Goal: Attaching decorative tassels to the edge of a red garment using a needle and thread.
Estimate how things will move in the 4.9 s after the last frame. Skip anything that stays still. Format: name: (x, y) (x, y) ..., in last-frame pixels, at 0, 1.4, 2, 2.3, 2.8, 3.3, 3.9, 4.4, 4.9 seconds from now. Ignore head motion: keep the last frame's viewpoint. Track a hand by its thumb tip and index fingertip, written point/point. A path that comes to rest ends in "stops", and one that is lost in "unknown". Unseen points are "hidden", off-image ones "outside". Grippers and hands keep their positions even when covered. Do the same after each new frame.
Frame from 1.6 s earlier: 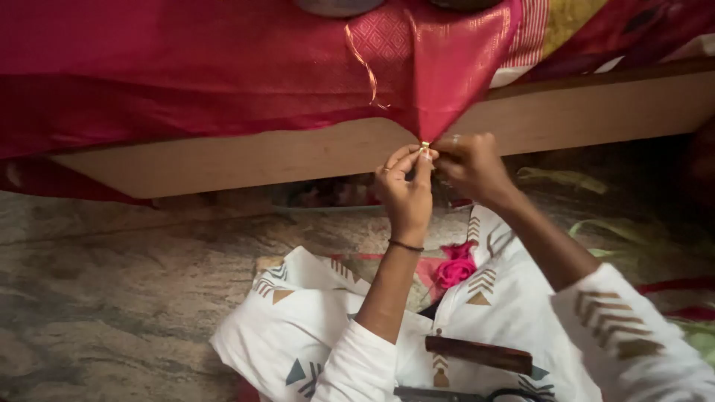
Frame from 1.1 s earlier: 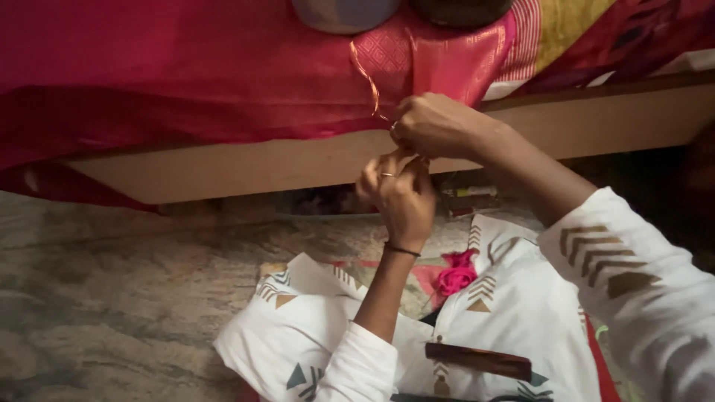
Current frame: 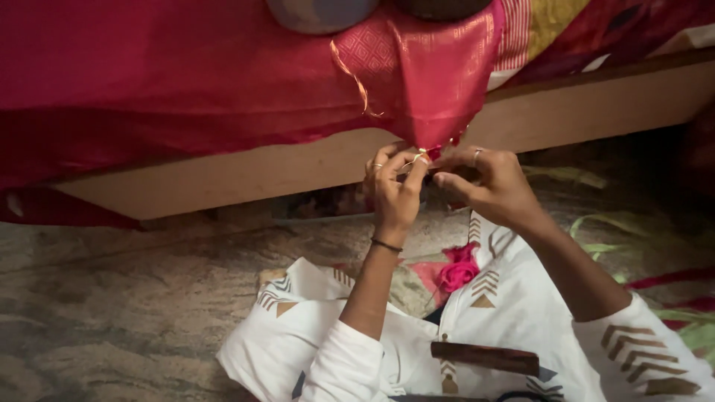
light green tassel: (421, 157) (426, 156) (429, 157) (431, 158) (432, 159) (434, 160) (434, 159) (433, 160) (448, 157)
left hand: (423, 160)/(421, 160) (421, 152)/(417, 150) (433, 160)/(429, 154) (424, 153)/(425, 152) (434, 146)/(432, 150) (427, 141)/(425, 141) (428, 140)/(424, 140) (428, 145)/(423, 144) (436, 136)/(440, 160)
right hand: (443, 174)/(437, 162) (442, 161)/(440, 160) (438, 157)/(435, 150) (443, 157)/(443, 156) (444, 163)/(444, 165) (443, 142)/(453, 130) (438, 155)/(438, 145) (442, 152)/(439, 147) (475, 131)/(474, 126)

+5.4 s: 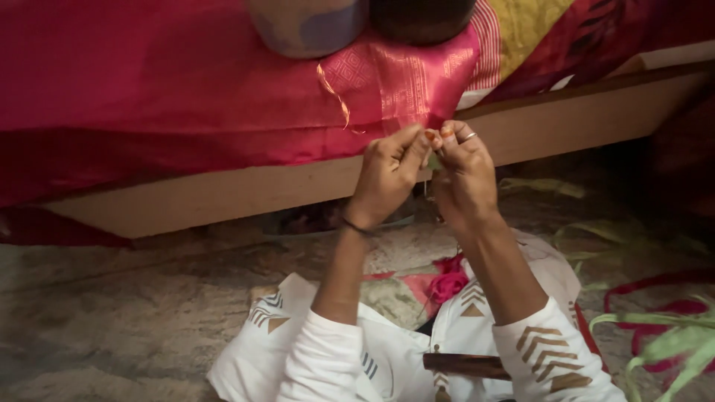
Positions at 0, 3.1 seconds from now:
light green tassel: (433, 160) (402, 165)
needle with gold thread: (426, 188) (413, 172)
left hand: (428, 133)/(435, 143) (407, 172)/(407, 174)

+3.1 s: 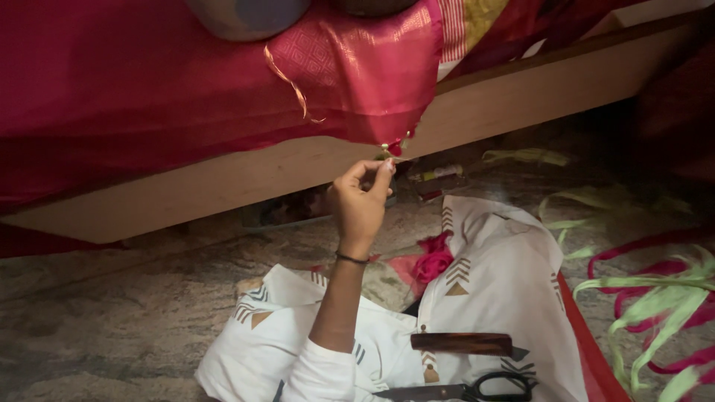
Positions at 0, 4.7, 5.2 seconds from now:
needle with gold thread: (395, 161) (376, 177) (377, 171)
left hand: (389, 161)/(389, 163) (369, 176)/(372, 171) (372, 179)/(377, 176)

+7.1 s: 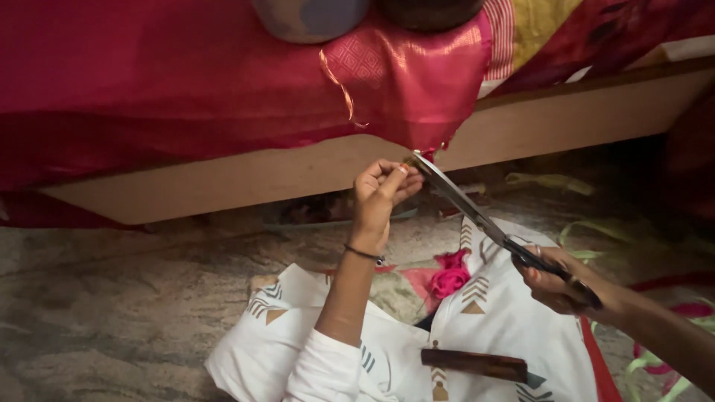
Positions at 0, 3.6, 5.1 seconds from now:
red silk garment with gold border: (259, 87) (279, 95) (266, 80)
light green tassel: (411, 161) (432, 166) (427, 167)
black-handled scissors: (499, 237) hidden outside
brown comb: (474, 364) (474, 364) (468, 174)
left hand: (401, 168)/(405, 171) (412, 217)/(419, 212) (422, 150)/(431, 157)

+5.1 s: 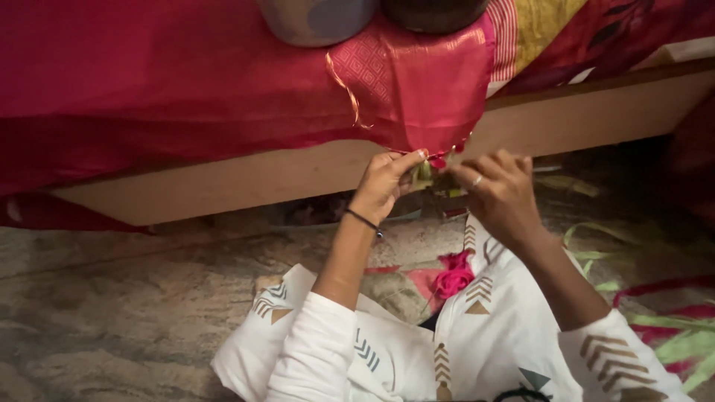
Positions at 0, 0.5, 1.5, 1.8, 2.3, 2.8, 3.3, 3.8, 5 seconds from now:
light green tassel: (423, 171) (421, 178) (419, 173) (421, 168) (417, 161) (421, 169) (413, 156) (412, 154) (418, 154)
black-handled scissors: (514, 396) (514, 396) (514, 396) (514, 396) outside (478, 401) (529, 207) (530, 188) (532, 182)
brown comb: (460, 179) (441, 198) (499, 269) (501, 326) (506, 318) stops
left hand: (419, 154)/(428, 161) (416, 154)/(421, 160) (417, 155)/(421, 160) (420, 160)/(420, 155) (405, 158)/(411, 165) (418, 160)/(425, 159) (411, 165)/(421, 164) (410, 167)/(419, 167) (420, 165)/(428, 165)
right hand: (466, 193)/(451, 169) (460, 212)/(439, 202) (474, 287)/(463, 279) (488, 336)/(470, 316) outside outside/(512, 386) (563, 246)/(577, 223) (570, 221)/(573, 178) (601, 208)/(577, 169)

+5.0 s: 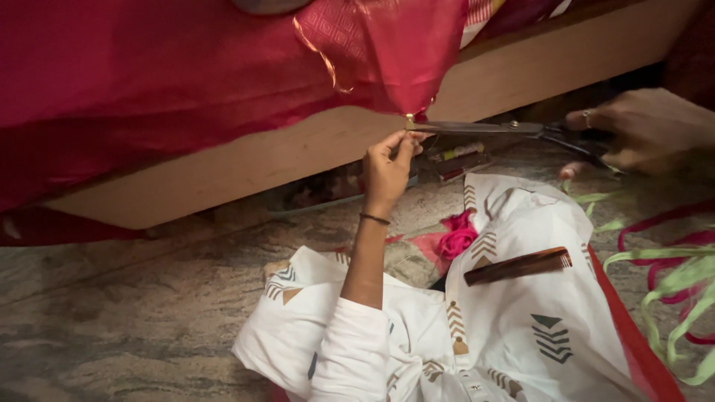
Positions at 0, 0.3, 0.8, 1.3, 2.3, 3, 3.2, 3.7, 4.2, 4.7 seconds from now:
red silk garment with gold border: (237, 61) (241, 66) (245, 68) (243, 65) (246, 78) (234, 70) (234, 69) (231, 73) (236, 71) (240, 62)
black-handled scissors: (527, 131) (511, 127) (510, 130) (511, 131) hidden (485, 376) stops
left hand: (412, 134)/(420, 133) (408, 137)/(418, 134) (409, 136)/(417, 136) (410, 137)/(412, 145) (327, 198)/(328, 203) (411, 128)/(411, 123) (412, 127)/(413, 122) (411, 125)/(409, 117) (390, 124)/(400, 118) (425, 117)/(429, 114)
right hand: (602, 155)/(574, 119) (588, 153)/(554, 113) (562, 166)/(550, 121) (591, 151)/(547, 125) (530, 361)/(516, 339) (449, 129)/(437, 119) (453, 112)/(447, 107) (443, 133)/(452, 106) (484, 85)/(489, 88) (482, 102)/(474, 88)

